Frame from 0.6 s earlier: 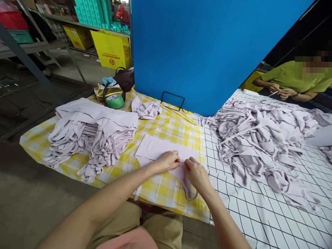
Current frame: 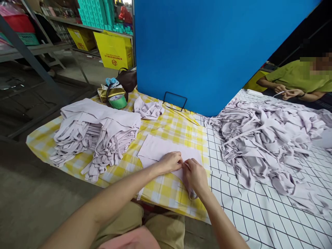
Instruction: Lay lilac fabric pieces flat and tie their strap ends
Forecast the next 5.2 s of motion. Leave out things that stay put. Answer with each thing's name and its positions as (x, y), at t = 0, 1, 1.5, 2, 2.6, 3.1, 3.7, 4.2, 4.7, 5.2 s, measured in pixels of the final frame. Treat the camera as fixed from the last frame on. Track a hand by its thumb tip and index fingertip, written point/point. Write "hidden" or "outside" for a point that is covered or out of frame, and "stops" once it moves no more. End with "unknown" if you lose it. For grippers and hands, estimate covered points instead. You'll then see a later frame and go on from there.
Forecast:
lilac fabric piece with straps: (171, 156) (171, 160) (170, 160) (165, 162) (165, 162) (166, 159) (170, 156) stops
left hand: (182, 165)/(182, 166) (156, 158)/(163, 151) (154, 166)/(160, 155) (147, 163)/(153, 155) (149, 186)/(149, 192) (146, 179)/(144, 183) (154, 161)/(159, 159) (159, 154)/(159, 156) stops
right hand: (185, 164)/(184, 168) (153, 223)/(153, 214) (143, 232)/(139, 233) (149, 248)/(140, 230) (146, 191)/(148, 204) (147, 182)/(146, 177) (162, 159)/(162, 164) (163, 156)/(161, 159) (166, 155)/(164, 159) (167, 155)/(163, 159)

